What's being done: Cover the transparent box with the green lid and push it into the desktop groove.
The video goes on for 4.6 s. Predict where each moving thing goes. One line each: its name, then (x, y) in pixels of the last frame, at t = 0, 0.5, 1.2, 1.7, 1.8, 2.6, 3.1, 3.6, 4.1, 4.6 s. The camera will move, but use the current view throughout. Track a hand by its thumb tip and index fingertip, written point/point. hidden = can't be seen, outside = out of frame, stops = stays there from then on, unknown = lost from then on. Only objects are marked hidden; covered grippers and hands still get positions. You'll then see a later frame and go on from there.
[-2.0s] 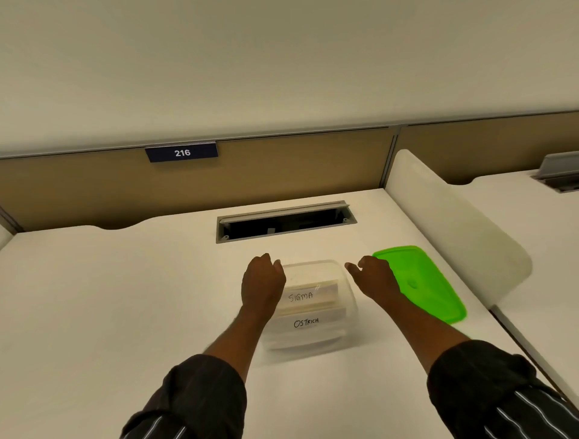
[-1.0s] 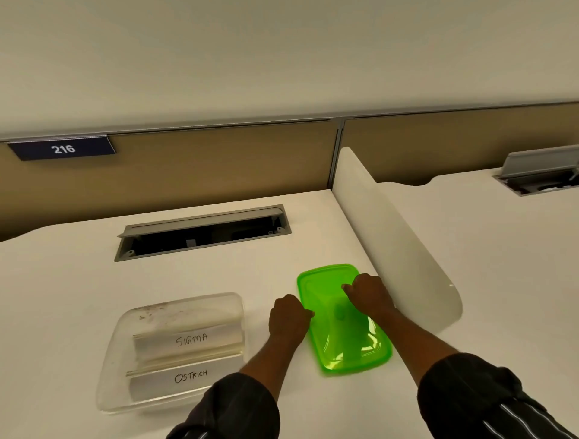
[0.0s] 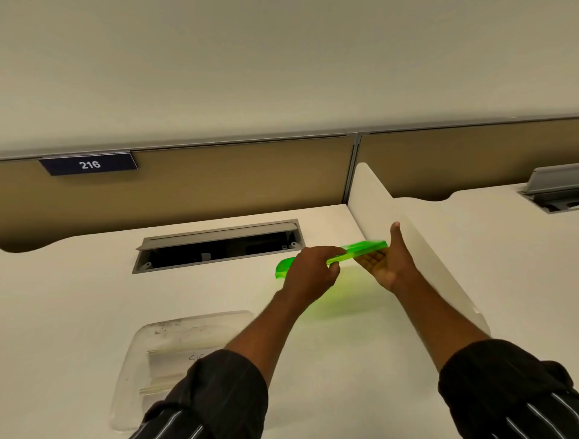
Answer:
green plastic lid: (335, 256) (308, 264) (218, 344) (196, 366) (196, 366) (193, 361) (193, 353) (195, 356) (193, 356) (195, 348)
transparent box with name cards: (176, 362) (176, 362) (176, 362) (176, 362) (176, 362) (176, 362) (176, 362) (176, 362) (187, 382) (190, 372)
left hand: (335, 263)/(342, 250) (262, 240)/(249, 250) (164, 295)/(146, 312) (138, 322)/(129, 339) (138, 324)/(131, 341) (135, 319)/(133, 338) (140, 312)/(131, 338) (136, 318)/(138, 346) (134, 319)/(138, 348) (136, 324)/(133, 356)
right hand: (388, 224)/(366, 241) (355, 266)/(344, 250) (263, 289)/(264, 305) (242, 303)/(245, 318) (242, 305)/(245, 322) (235, 304)/(233, 308) (232, 296)/(231, 303) (234, 298)/(232, 303) (245, 298)/(249, 325) (251, 293)/(253, 320)

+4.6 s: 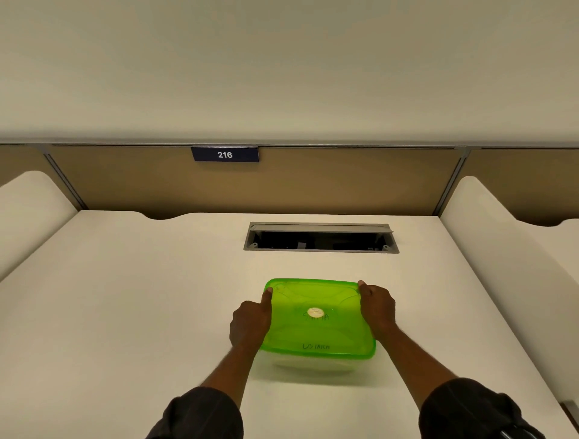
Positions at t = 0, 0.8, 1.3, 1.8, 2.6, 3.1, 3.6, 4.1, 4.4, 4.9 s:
left hand: (269, 288)/(258, 315) (265, 292)/(254, 318) (264, 293)/(251, 319) (264, 293)/(255, 315) (263, 295)/(252, 319) (269, 284)/(250, 304) (269, 277)/(260, 292) (290, 264)/(280, 273) (289, 267)/(281, 279) (276, 273)/(269, 294)
right hand: (362, 282)/(365, 305) (364, 290)/(367, 312) (369, 291)/(371, 315) (368, 292)/(371, 313) (366, 306)/(368, 337) (369, 292)/(377, 315) (359, 276)/(363, 294) (338, 259)/(344, 267) (339, 269)/(340, 276) (347, 273)/(362, 287)

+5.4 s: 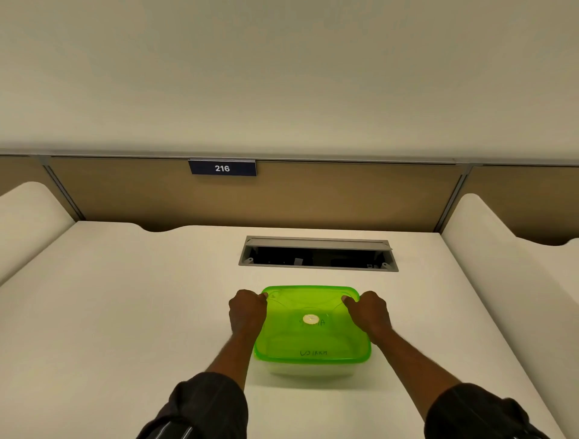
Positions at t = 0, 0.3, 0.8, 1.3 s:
green plastic lid: (311, 323) (316, 304) (319, 282) (318, 279)
transparent box with name cards: (311, 341) (316, 319) (318, 296) (318, 293)
left hand: (265, 293)/(260, 311) (272, 278)/(270, 286) (277, 260)/(278, 268) (275, 259)/(279, 269)
right hand: (344, 297)/(357, 309) (347, 280)/(360, 292) (347, 262)/(359, 274) (346, 259)/(357, 271)

